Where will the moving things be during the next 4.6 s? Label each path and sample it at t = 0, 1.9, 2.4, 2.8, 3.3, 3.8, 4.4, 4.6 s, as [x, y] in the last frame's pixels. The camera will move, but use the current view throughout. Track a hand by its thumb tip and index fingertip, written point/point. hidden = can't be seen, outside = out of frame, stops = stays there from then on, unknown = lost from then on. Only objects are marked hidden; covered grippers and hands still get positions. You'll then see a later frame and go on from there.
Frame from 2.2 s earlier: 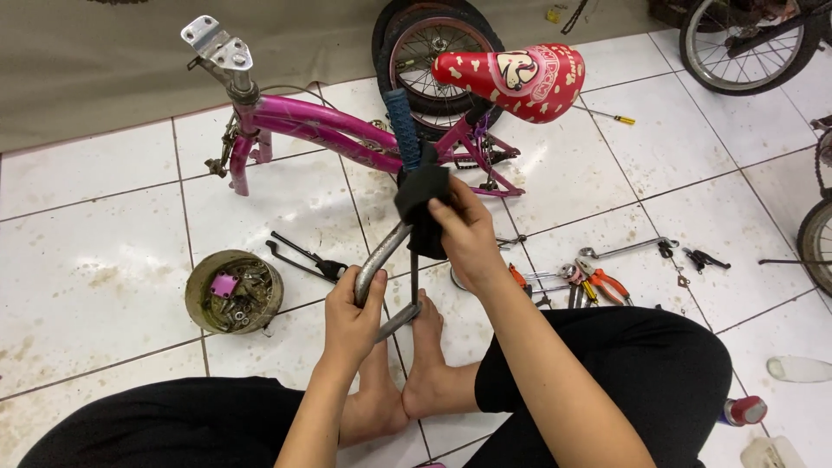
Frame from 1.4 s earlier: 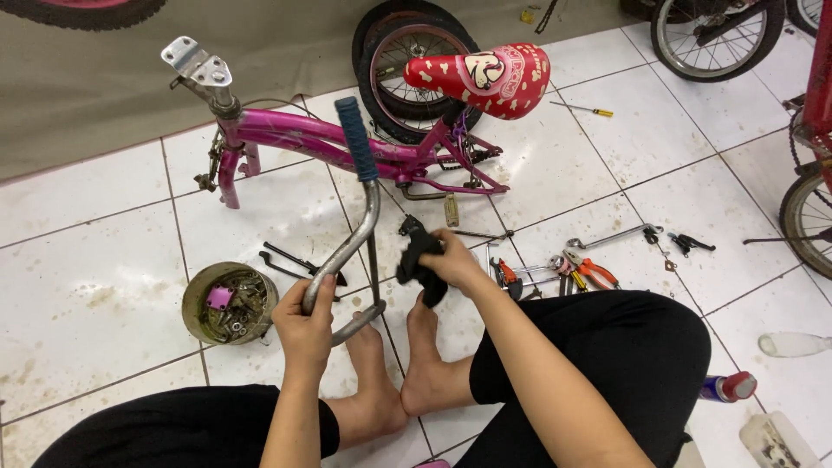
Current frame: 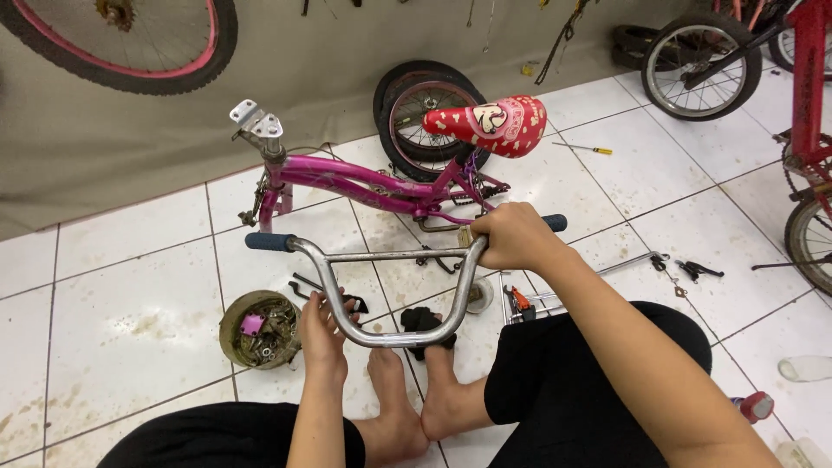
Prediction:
chrome handlebar with blue grips: [397, 256] [446, 73] [442, 99] [428, 103] [379, 81] stops
pink bicycle frame with red saddle: [377, 186] [377, 186] [377, 186] [377, 186] [377, 186] [346, 181] [352, 143] [359, 139]
right hand: [495, 251]/[484, 245] [503, 109]/[501, 95] [495, 133]/[494, 121] [484, 107]/[474, 111] [408, 151]/[411, 137] [408, 172]/[397, 123] [396, 119]/[418, 94] [395, 113]/[423, 96]

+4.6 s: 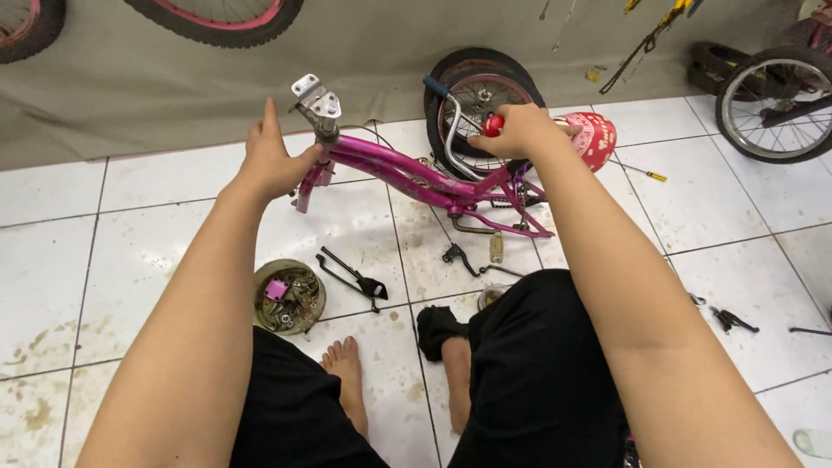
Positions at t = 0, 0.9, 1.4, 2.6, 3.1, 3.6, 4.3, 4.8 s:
pink bicycle frame with red saddle: [416, 175] [411, 188] [422, 191] stops
left hand: [317, 148]/[269, 104] [333, 155]/[302, 99] [352, 156]/[302, 118] [338, 163]/[323, 142] [349, 158]/[310, 108] [345, 144]/[319, 130] [347, 144]/[319, 132] [342, 144]/[305, 132]
right hand: [463, 146]/[495, 122] [491, 153]/[522, 144] [522, 158]/[532, 139] [521, 141]/[531, 129] [519, 137]/[531, 134] [526, 144]/[539, 108] [502, 292]/[497, 293] [516, 312]/[519, 300]

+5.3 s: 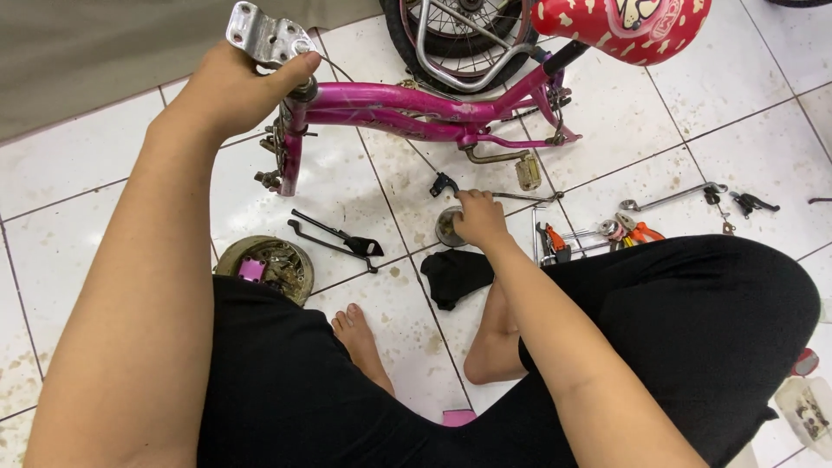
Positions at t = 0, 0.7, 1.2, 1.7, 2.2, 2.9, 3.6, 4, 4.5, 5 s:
black metal kickstand: [348, 238] [347, 238] [351, 218] [370, 180] [341, 163] [334, 163] stops
left hand: [308, 65]/[293, 62] [310, 188]/[253, 184] [325, 207]/[304, 164] [368, 193]/[365, 191] [329, 169]/[327, 165] [319, 172]/[315, 164] stops
right hand: [461, 218]/[459, 196] [377, 254]/[382, 238] [376, 209]/[377, 208] [413, 143]/[410, 150] [460, 222]/[453, 220] [455, 230]/[455, 228] [462, 223]/[454, 219] stops

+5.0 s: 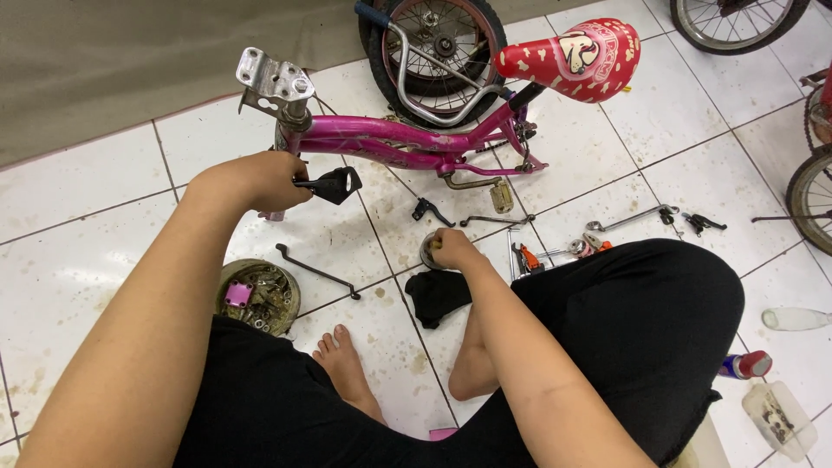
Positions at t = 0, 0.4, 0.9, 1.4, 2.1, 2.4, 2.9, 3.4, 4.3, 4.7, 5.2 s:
black metal kickstand: [320, 186] [320, 187] [320, 187] [320, 189] [322, 189] [344, 169] [382, 148] [395, 123] [394, 114] [391, 118] [393, 122]
small yellow sponge: hidden hidden hidden hidden hidden [419, 191] [417, 117] [413, 101] [439, 81] [418, 95] [414, 102]
left hand: [305, 195]/[299, 188] [304, 196]/[299, 187] [305, 196]/[300, 189] [305, 199]/[299, 191] [308, 202]/[302, 192] [327, 187]/[328, 181] [365, 164]/[378, 149] [382, 144]/[394, 127] [378, 139]/[386, 120] stops
right hand: [439, 252]/[434, 244] [428, 242]/[432, 248] [429, 238]/[434, 259] [429, 238]/[439, 260] [433, 250]/[424, 253] [417, 199]/[412, 195] [420, 128]/[409, 107] [420, 111]/[414, 101] [451, 91]/[432, 88] [428, 108]/[416, 108] [421, 117]/[411, 115]

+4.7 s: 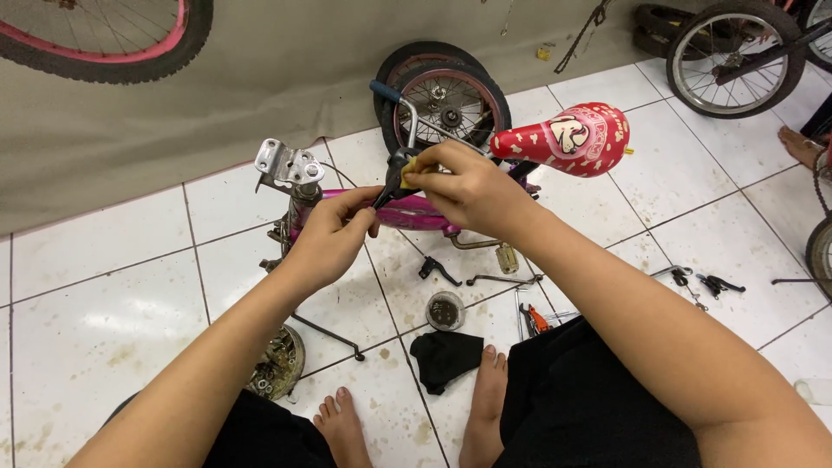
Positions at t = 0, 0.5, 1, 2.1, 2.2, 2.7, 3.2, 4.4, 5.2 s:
black metal kickstand: [389, 190] [390, 193] [400, 192] [398, 181] [393, 178] [393, 177] [395, 179] [385, 153] [393, 93]
small yellow sponge: [411, 174] [405, 182] [423, 162] [430, 149] [412, 177] [409, 182] [398, 183] [403, 124] [401, 112]
left hand: [369, 214]/[388, 193] [371, 214]/[389, 190] [374, 218]/[392, 192] [372, 209]/[387, 185] [371, 208]/[385, 184] [372, 205]/[386, 182] [380, 213]/[394, 188] [375, 181]/[364, 167] [394, 124]/[372, 106]
right hand: [422, 183]/[410, 183] [415, 192]/[405, 191] [442, 175]/[423, 174] [444, 158]/[432, 153] [426, 192]/[415, 186] [423, 198]/[411, 201] [413, 199]/[402, 202] [419, 131]/[409, 132] [405, 122]/[399, 101]

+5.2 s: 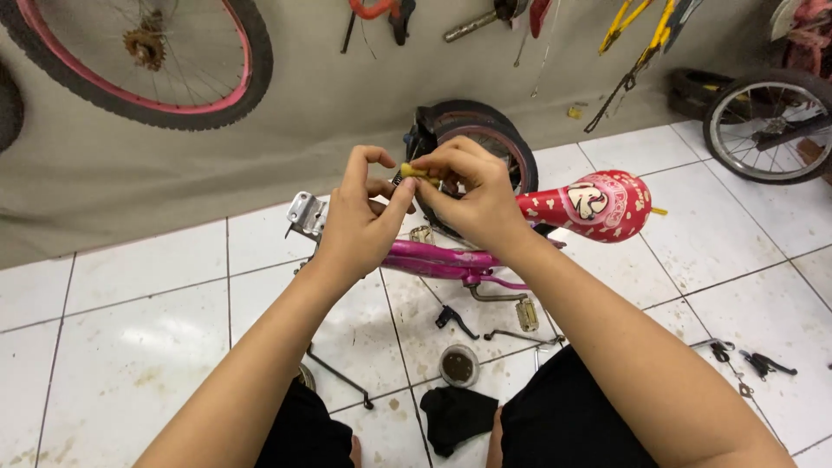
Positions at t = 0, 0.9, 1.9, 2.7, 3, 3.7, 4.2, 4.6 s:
black metal kickstand: [408, 156] [402, 189] [373, 201] [372, 206] [373, 214] [354, 205] [369, 212] [353, 207]
small yellow sponge: [415, 172] [419, 192] [407, 209] [402, 211] [402, 221] [407, 219] [398, 230] [404, 208]
left hand: [407, 183]/[389, 166] [446, 244]/[426, 220] [349, 172]/[354, 177] [336, 174]/[354, 178] [357, 180]/[355, 187] [306, 167]/[326, 170] [347, 177]/[354, 179] [311, 170]/[324, 174]
right hand: [418, 180]/[413, 163] [419, 202]/[416, 184] [406, 217]/[395, 200] [406, 224]/[403, 204] [399, 235]/[395, 219] [421, 232]/[417, 218] [397, 245]/[398, 234] [408, 226]/[410, 214]

